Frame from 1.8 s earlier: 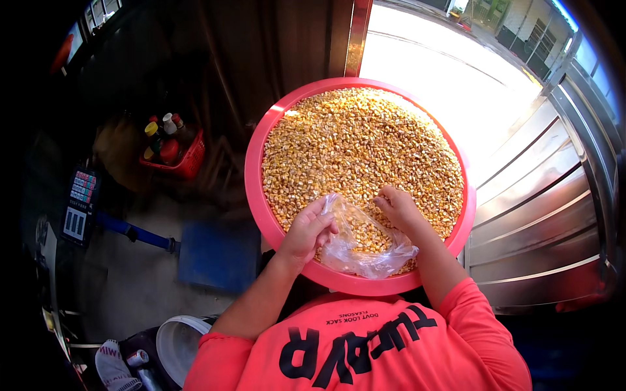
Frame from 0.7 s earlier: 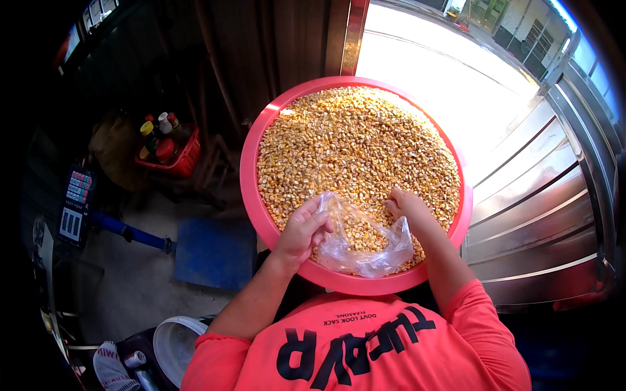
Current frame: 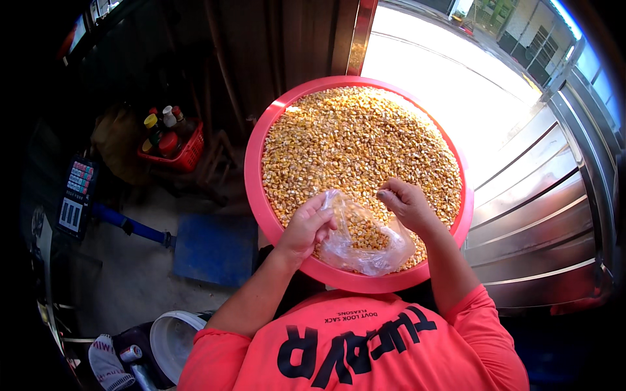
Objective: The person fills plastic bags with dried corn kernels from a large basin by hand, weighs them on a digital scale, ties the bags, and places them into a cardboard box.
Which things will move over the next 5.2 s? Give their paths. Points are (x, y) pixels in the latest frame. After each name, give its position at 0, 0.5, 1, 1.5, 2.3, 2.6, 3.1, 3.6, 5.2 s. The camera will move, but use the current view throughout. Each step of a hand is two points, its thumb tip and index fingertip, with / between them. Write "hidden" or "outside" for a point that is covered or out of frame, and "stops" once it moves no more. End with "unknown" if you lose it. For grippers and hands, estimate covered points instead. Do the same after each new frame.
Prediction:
clear plastic bag with corn kernels: (364, 240) (351, 242) (364, 241) (364, 240) (364, 241) (362, 239) (367, 236) (362, 243) (361, 242)
right hand: (379, 195)/(383, 197) (366, 256)/(359, 251) (382, 202)/(385, 200) (376, 200)/(383, 202) (380, 213)/(373, 205) (376, 210)/(377, 208) (387, 199)/(384, 202) (369, 223)/(363, 218) (375, 218)/(365, 212)

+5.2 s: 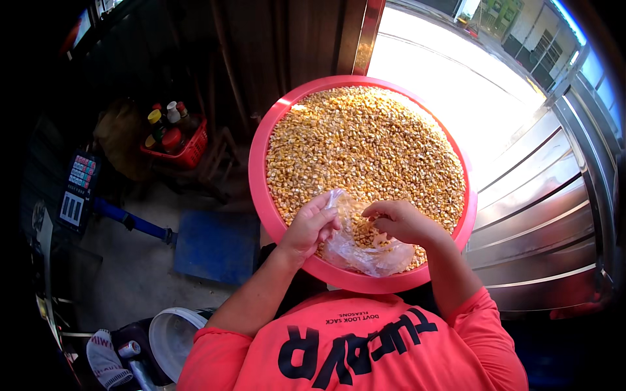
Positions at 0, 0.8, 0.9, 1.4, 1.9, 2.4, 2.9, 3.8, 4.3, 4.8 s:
right hand: (378, 218)/(368, 212) (403, 212)/(401, 206) (393, 220)/(391, 215) (395, 209)/(391, 205) (379, 215)/(369, 207) (388, 217)/(387, 210) (395, 208)/(391, 207) (391, 245)/(378, 235) (407, 211)/(404, 204) (394, 228)/(391, 223)

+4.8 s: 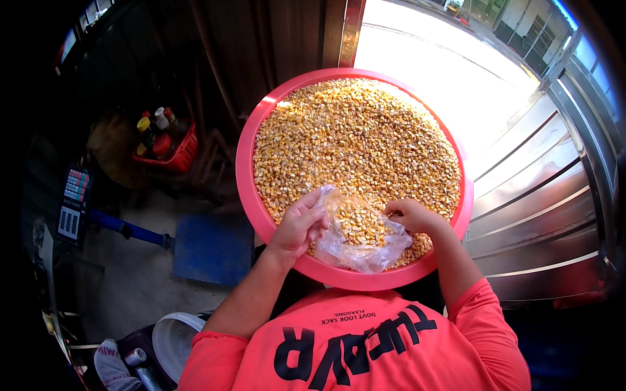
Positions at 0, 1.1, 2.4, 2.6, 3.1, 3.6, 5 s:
right hand: (388, 222)/(385, 217) (391, 213)/(389, 209) (399, 204)/(398, 198) (390, 215)/(387, 211) (394, 202)/(389, 198) (387, 202)/(380, 199) (394, 233)/(390, 214)

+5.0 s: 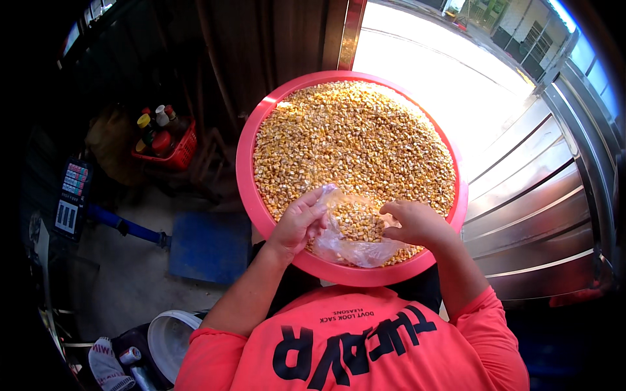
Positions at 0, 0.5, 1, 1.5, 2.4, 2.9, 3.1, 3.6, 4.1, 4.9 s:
clear plastic bag with corn kernels: (355, 231) (358, 226) (358, 225) (362, 229) (392, 165) (383, 191) (383, 195) (367, 190) (162, 272) (188, 245)
left hand: (325, 204)/(332, 189) (322, 200)/(329, 186) (335, 198)/(342, 188) (347, 206)/(357, 193) (326, 102)/(346, 102) (313, 91)/(328, 94) (332, 90)/(345, 87) (413, 89)/(403, 61) (90, 159)/(109, 143) (163, 233)/(160, 227)
right hand: (390, 230)/(386, 212) (403, 201)/(401, 200) (401, 205)/(394, 188) (376, 195)/(373, 181) (485, 110)/(478, 103) (482, 123)/(474, 119) (474, 121)/(465, 115) (397, 79)/(370, 56) (387, 159)/(372, 145) (400, 193)/(394, 189)

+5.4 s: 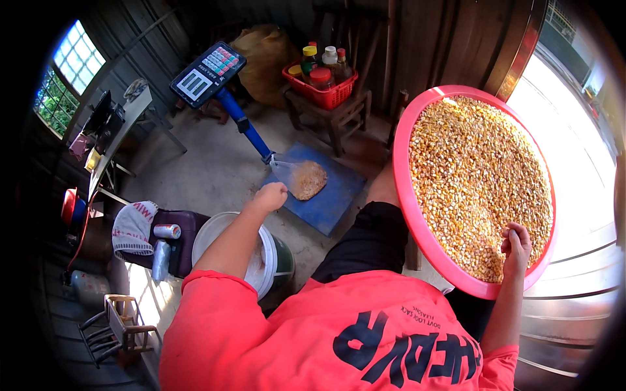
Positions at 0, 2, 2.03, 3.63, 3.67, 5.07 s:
clear plastic bag with corn kernels: (301, 179) (302, 180) (302, 180) (537, 199) (538, 208) (506, 224)
left hand: (284, 193)/(285, 192) (278, 161)/(275, 168) (278, 161)/(275, 167) (558, 113)/(557, 100) (559, 132)/(558, 118) (517, 183)/(533, 151)
right hand: (513, 230)/(511, 224) (518, 240)/(517, 236) (518, 239)/(517, 236) (503, 231)/(502, 225) (503, 230)/(502, 225) (532, 224)/(527, 226)

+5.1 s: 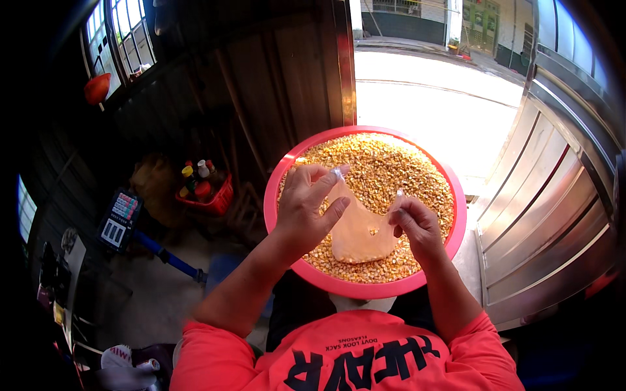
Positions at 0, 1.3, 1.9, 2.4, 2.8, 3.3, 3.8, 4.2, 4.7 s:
clear plastic bag with corn kernels: (362, 233) (364, 246) (363, 246) (367, 247) (376, 248) (372, 247) (372, 251) (376, 257) (375, 247)
left hand: (344, 200)/(341, 166) (369, 252)/(376, 247) (368, 254)/(373, 254) (370, 254)/(377, 245) (366, 252)/(371, 232) (350, 236)/(358, 235) (362, 238)/(373, 231) (379, 255)/(388, 249) (378, 255)/(381, 255)
right hand: (396, 212)/(393, 217) (378, 248)/(377, 219) (379, 245)/(377, 242) (386, 240)/(387, 240) (402, 230)/(400, 232) (393, 235)/(393, 231) (383, 255)/(377, 246) (382, 258)/(375, 250) (397, 246)/(390, 225)

